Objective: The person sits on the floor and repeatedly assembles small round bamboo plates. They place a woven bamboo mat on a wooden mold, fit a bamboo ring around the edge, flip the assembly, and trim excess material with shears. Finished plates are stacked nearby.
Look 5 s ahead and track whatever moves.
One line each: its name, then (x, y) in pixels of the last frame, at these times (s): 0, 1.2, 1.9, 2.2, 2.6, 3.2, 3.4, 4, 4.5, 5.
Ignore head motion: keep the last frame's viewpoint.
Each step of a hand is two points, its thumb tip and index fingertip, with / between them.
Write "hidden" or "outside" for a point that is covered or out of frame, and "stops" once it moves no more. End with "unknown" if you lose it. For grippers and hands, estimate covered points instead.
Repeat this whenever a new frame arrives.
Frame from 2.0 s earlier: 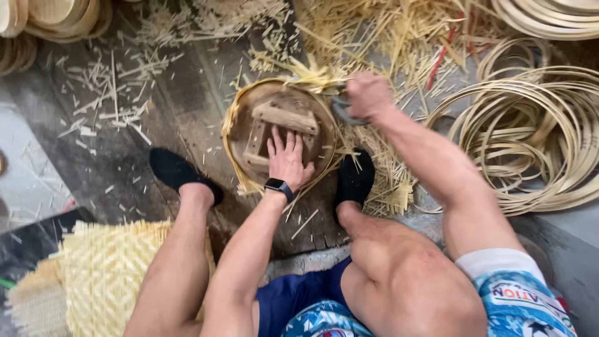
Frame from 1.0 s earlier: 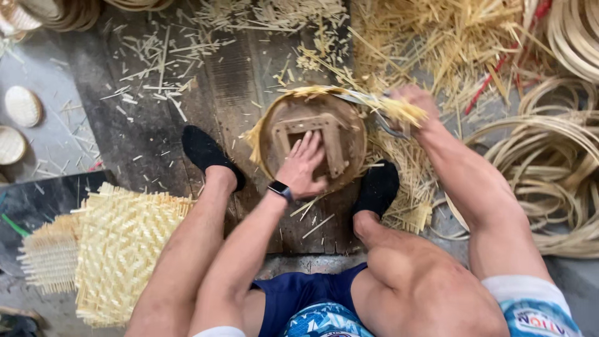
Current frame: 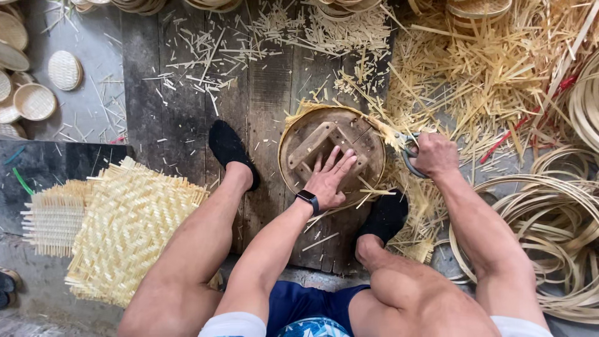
large metal shears: (406, 148) (396, 130) (413, 146) (393, 135) (388, 129) (490, 112) (480, 112) stops
round wooden mold: (332, 156) (334, 155) (330, 159) (329, 161) (330, 162) (335, 164) (336, 165) (327, 165) (343, 144) (338, 134)
round woven bamboo plate: (331, 156) (334, 155) (330, 159) (329, 161) (330, 162) (333, 163) (336, 163) (328, 164) (343, 144) (338, 134)
left hand: (340, 195)/(354, 156) (360, 186)/(341, 149) (332, 202)/(342, 164) (324, 203)/(341, 168) (314, 204)/(340, 176) (344, 135)/(340, 137) (356, 122)/(353, 117) (322, 120)/(316, 121) (292, 141)/(290, 141) (321, 187)/(316, 187)
right hand: (416, 143)/(423, 143) (403, 136)/(413, 128) (413, 148)/(423, 147) (399, 138)/(412, 139) (395, 140)/(409, 139) (455, 140)/(458, 139) (389, 168)/(392, 167) (373, 177)/(380, 177) (391, 156)/(396, 149) (386, 162)/(390, 164)

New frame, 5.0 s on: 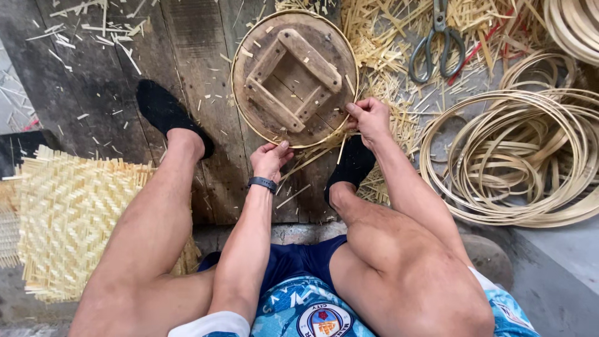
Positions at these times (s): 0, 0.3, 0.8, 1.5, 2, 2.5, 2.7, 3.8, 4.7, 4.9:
round wooden mold: (294, 80) (295, 83) (353, 71) (393, 103) (317, 83) (325, 80) (298, 68) hidden (268, 68) hidden
round woven bamboo plate: (294, 80) (295, 84) (314, 32) outside outside hidden hidden hidden hidden hidden
square woven bamboo mat: (82, 225) (82, 225) (82, 225) (82, 225) (95, 230) (44, 229) outside (297, 75) (317, 64) (286, 74)
left hand: (285, 144)/(279, 144) (274, 132)/(264, 131) (271, 93)/(263, 54) outside (153, 217)/(125, 206) outside (24, 197)/(27, 173) (238, 96)/(216, 85) (261, 123)/(257, 125) (232, 104)/(220, 101)
right hand: (350, 105)/(355, 108) (331, 104)/(345, 84) (370, 89)/(356, 66) (416, 123)/(409, 97) (377, 81)/(336, 50) (385, 99)/(367, 87) (364, 97)/(356, 95) (353, 78)/(359, 72) (296, 122)/(290, 89) (296, 125)/(288, 93)

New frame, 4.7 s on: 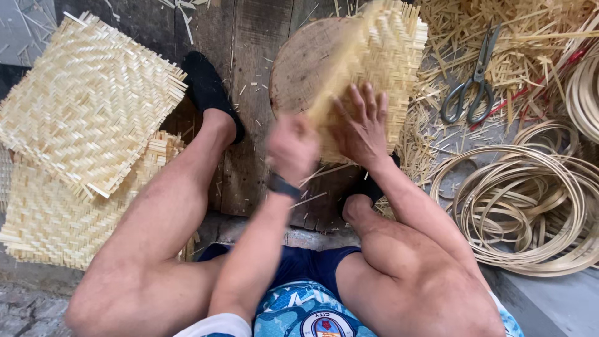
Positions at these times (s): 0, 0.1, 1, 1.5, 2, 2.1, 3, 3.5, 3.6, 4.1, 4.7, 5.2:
square woven bamboo mat: (367, 80) (333, 81) (336, 77) (338, 83) stops
thin bamboo ring: hidden hidden hidden outside (529, 180) (522, 138) (482, 184) (426, 142) (418, 143) (410, 117) (355, 100) (330, 75)
thin bamboo ring: hidden hidden hidden hidden outside outside (522, 84) stops
left hand: (303, 121)/(298, 122) (274, 96)/(264, 90) (282, 91)/(260, 76) (306, 71)/(275, 40) (389, 94)/(400, 108) (397, 79)/(416, 81) (376, 144)/(369, 172) (305, 62)/(313, 93) (316, 53)/(307, 92) (266, 57)/(284, 85) (250, 61)/(267, 69) (246, 61)/(248, 56)
right hand: (330, 129)/(333, 96) (329, 132)/(331, 99) outside (579, 165)/(577, 160) (496, 250)/(497, 240) (459, 247)/(466, 228) outside outside/(571, 133) outside/(563, 136) (597, 81)/(561, 110) (470, 85)/(462, 87) (411, 74)/(421, 68)

